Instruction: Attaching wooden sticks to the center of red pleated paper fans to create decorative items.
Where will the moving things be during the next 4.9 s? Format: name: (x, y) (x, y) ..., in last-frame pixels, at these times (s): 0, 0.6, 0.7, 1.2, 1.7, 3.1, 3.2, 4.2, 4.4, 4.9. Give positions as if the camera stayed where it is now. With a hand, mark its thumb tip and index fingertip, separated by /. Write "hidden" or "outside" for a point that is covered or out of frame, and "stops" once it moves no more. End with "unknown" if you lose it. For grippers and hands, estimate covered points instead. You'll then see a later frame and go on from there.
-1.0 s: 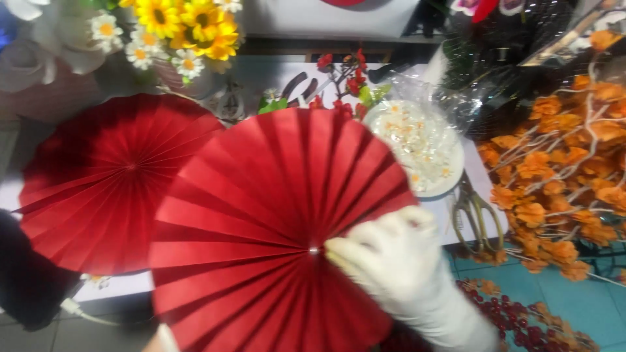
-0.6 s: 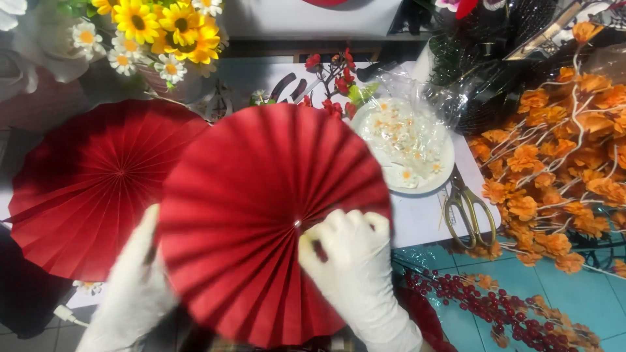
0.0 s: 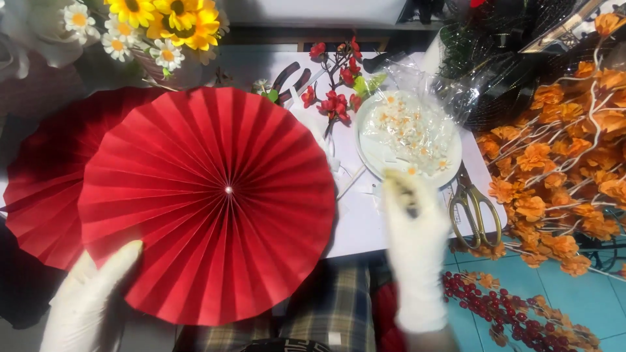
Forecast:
red pleated paper fan with pearl center: (229, 190) (218, 195) (224, 189) (265, 204) (259, 215) (241, 214) (240, 214) (240, 225) stops
thin wooden stick: hidden hidden (410, 176) (320, 205) (355, 221) (310, 243) (307, 242) (292, 254) (295, 246) (293, 256)
left hand: (138, 243)/(137, 206) (122, 242)/(132, 204) (139, 242)/(148, 201) (219, 278)/(227, 256) (266, 294)/(264, 258) (256, 244)/(247, 227) (255, 243)/(246, 225) (249, 258)/(245, 236) stops
right hand: (376, 189)/(377, 180) (412, 158)/(412, 144) (427, 166)/(427, 152) (309, 211)/(311, 209) (322, 215)/(312, 208) (278, 233)/(269, 223) (276, 233)/(268, 222) (253, 246)/(252, 236) (257, 240)/(254, 231) (251, 239)/(257, 231)

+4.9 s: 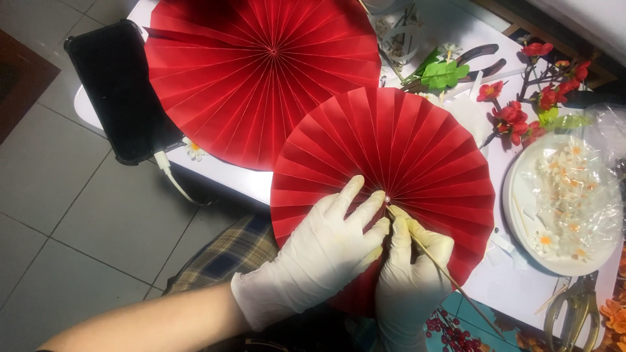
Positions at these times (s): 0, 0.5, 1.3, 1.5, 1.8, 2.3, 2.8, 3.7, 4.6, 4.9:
red pleated paper fan with pearl center: (387, 198) (385, 199) (386, 200) (388, 200) (391, 202) (395, 200) (394, 201) (409, 206) (414, 208) (428, 214)
thin wooden stick: (444, 271) (432, 269) (443, 254) (447, 265) (465, 284) (485, 269) (484, 266) (466, 295) (464, 292) (535, 333)
left hand: (377, 233)/(387, 215) (376, 225)/(384, 214) (380, 232)/(386, 215) (378, 235)/(389, 215) (384, 242)/(390, 219) (384, 239)/(392, 223) (381, 245)/(391, 218) (402, 193)/(424, 201) (404, 199)/(429, 205) (420, 193)/(446, 191)
right hand: (398, 221)/(408, 216) (398, 221)/(404, 216) (399, 218)/(402, 211) (403, 221)/(403, 215) (417, 239)/(418, 235) (425, 230)/(427, 231) (421, 229)/(419, 226) (420, 249)/(431, 239) (428, 244)/(433, 240) (486, 275)/(479, 251)

